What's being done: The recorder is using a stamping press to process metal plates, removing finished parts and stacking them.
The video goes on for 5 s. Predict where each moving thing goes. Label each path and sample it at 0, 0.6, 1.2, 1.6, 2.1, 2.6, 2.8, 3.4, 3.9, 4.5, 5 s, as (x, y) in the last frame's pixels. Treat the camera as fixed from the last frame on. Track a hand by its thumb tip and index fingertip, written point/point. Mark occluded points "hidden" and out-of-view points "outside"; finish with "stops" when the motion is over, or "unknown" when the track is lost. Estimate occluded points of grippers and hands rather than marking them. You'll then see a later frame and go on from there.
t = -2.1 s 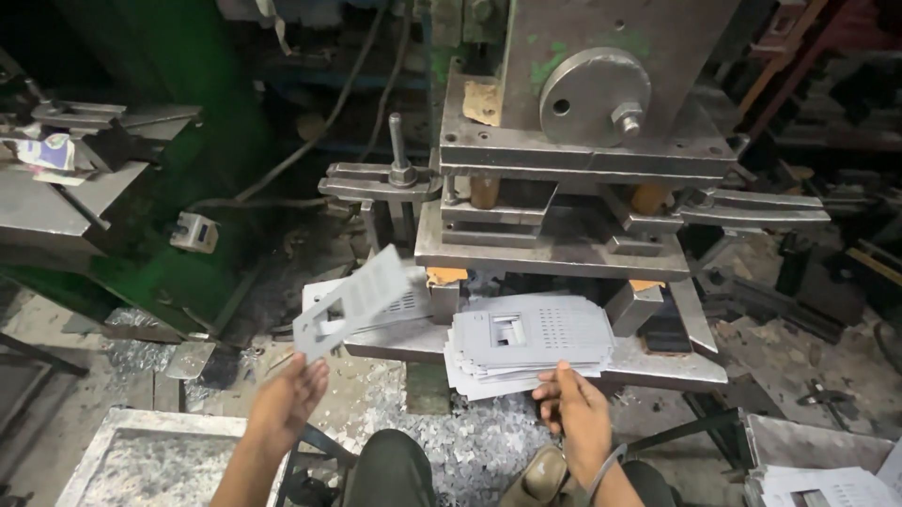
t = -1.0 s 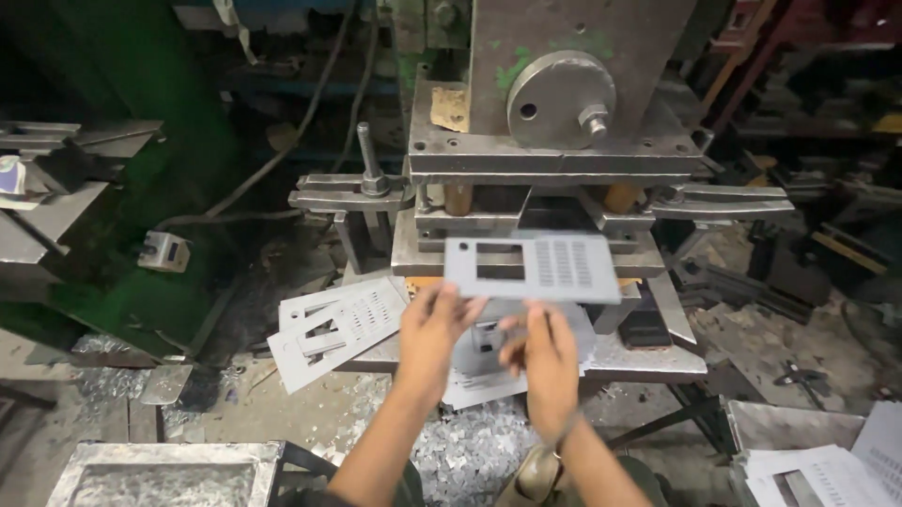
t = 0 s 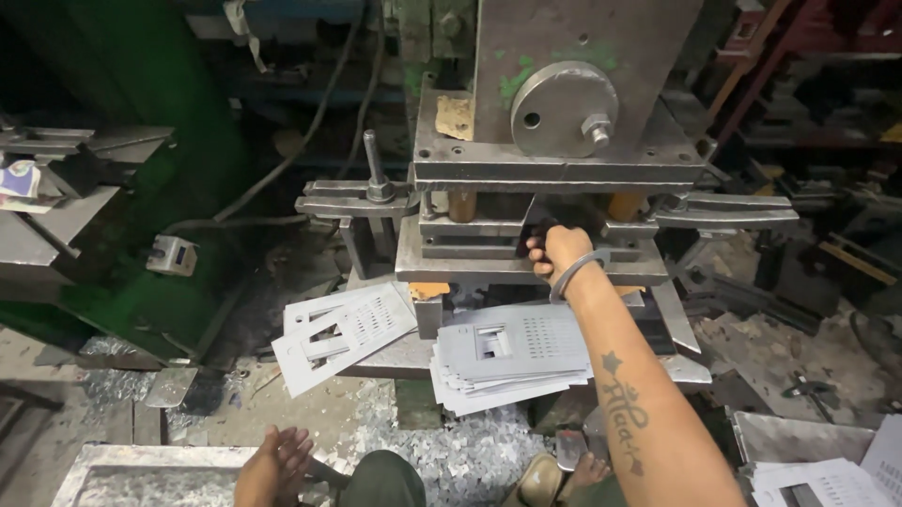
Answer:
gray slotted metal plate: hidden hidden (534, 288) (547, 345) (518, 342) stops
gray slotted metal plate: (340, 344) (335, 347) (301, 367) (461, 318) (530, 234) (530, 253) (545, 247) hidden hidden hidden (541, 293)
gray slotted metal plate: hidden hidden (349, 318) (349, 318) (349, 318) (349, 318) (349, 318) (349, 318) (349, 317) (318, 337) (274, 361)
left hand: (271, 427)/(296, 432) (276, 399)/(289, 398) (236, 432)/(248, 424) (367, 348)/(382, 340) (429, 322)/(447, 319) (348, 406)/(358, 404) (342, 412)/(352, 409) (320, 413)/(333, 410) (287, 344)/(295, 354) (246, 380)/(259, 378) (191, 419)/(209, 415)
right hand: (548, 237)/(538, 232) (547, 236)/(533, 229) (568, 318)/(559, 326) (534, 368)/(520, 371) (550, 221)/(540, 234) (548, 265)/(545, 277) (556, 253)/(552, 263) (540, 235)/(535, 232) (549, 235)/(539, 233) (548, 237)/(535, 229) (571, 323)/(558, 327)

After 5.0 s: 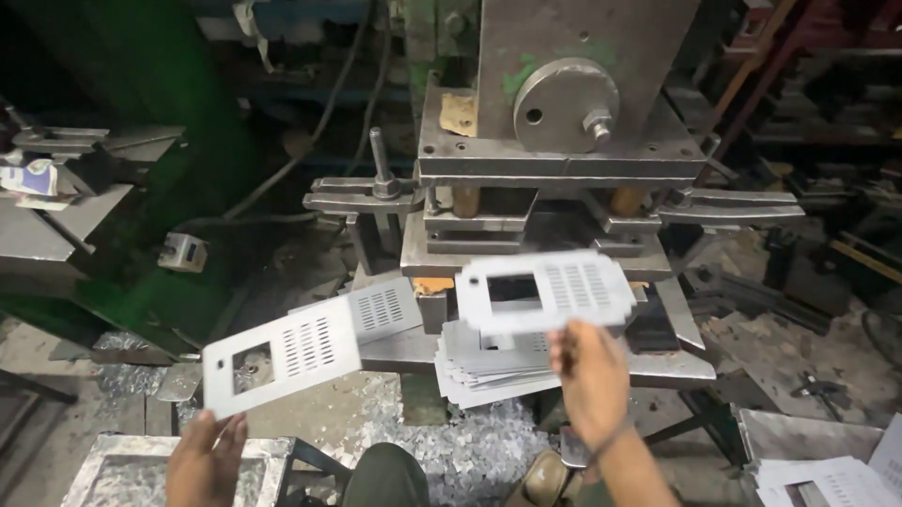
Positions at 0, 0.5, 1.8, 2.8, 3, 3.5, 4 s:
gray slotted metal plate: (544, 292) (522, 342) (522, 342) (522, 342) hidden hidden hidden
gray slotted metal plate: (282, 358) (548, 271) hidden (540, 300) (527, 331) stops
gray slotted metal plate: (369, 311) (369, 311) (356, 323) (302, 356) (403, 317) hidden hidden
left hand: (201, 415)/(219, 411) (461, 286)/(477, 283) (295, 358)/(299, 362) (225, 415)/(238, 409) (307, 357)/(326, 351) (449, 293)/(463, 292) (287, 423)/(300, 417)
right hand: (575, 322)/(562, 325) (555, 311)/(538, 311) (555, 232)/(545, 233) (578, 336)/(564, 339) (557, 367)/(544, 381) (557, 228)/(544, 237) (560, 236)/(552, 229)

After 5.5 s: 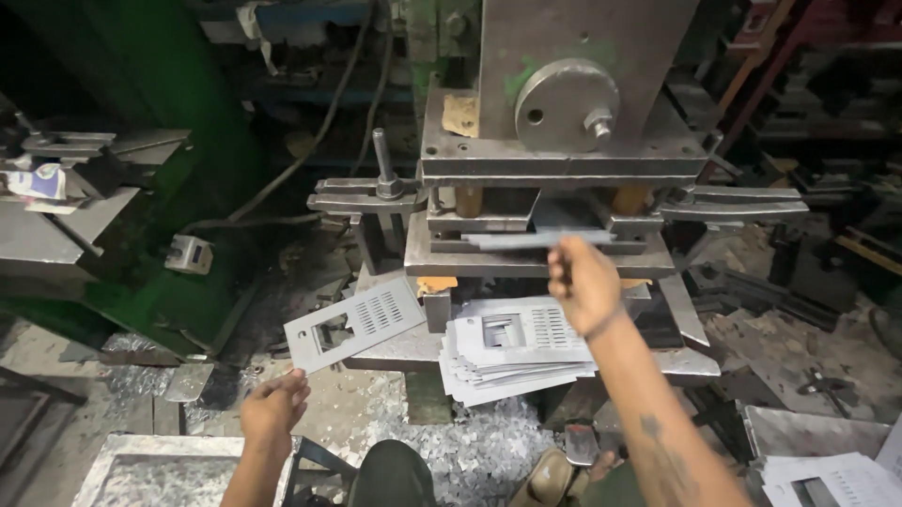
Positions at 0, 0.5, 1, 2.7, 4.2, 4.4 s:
gray slotted metal plate: (538, 238) (529, 333) (529, 333) (529, 333) hidden hidden
gray slotted metal plate: (354, 325) (347, 340) (350, 340) hidden (532, 368) (531, 334)
gray slotted metal plate: hidden hidden hidden (353, 348) (483, 310) (554, 260)
left hand: (297, 375)/(297, 378) (287, 404)/(295, 405) (298, 400)/(312, 400) (327, 449)/(328, 457) (388, 342)/(405, 341) (469, 275)/(484, 275)
right hand: (567, 241)/(563, 250) (560, 378)/(546, 397) (538, 394)/(525, 410) (553, 235)/(548, 230) (563, 362)/(557, 373) (562, 296)/(549, 289)

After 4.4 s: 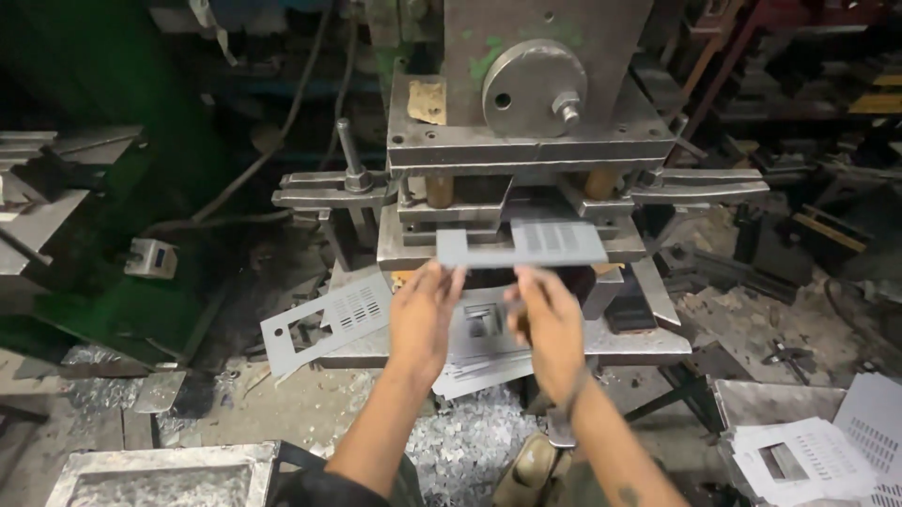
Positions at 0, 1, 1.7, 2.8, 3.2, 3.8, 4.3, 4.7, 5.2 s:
gray slotted metal plate: (520, 245) hidden hidden (504, 322) stops
gray slotted metal plate: (328, 324) (328, 324) (328, 322) (513, 257) (560, 228) hidden hidden hidden hidden
left hand: (433, 265)/(450, 264) (310, 428)/(323, 426) (269, 374)/(278, 372) (422, 281)/(439, 280) (405, 365)/(420, 364) (392, 448)/(398, 445) (383, 451)/(390, 446) stops
right hand: (528, 280)/(515, 274) (531, 214)/(523, 212) (517, 211)/(513, 217) (532, 302)/(517, 301) (517, 221)/(505, 229) (551, 223)/(538, 228) (541, 216)/(529, 211) (534, 217)/(526, 213) (529, 215)/(521, 215)

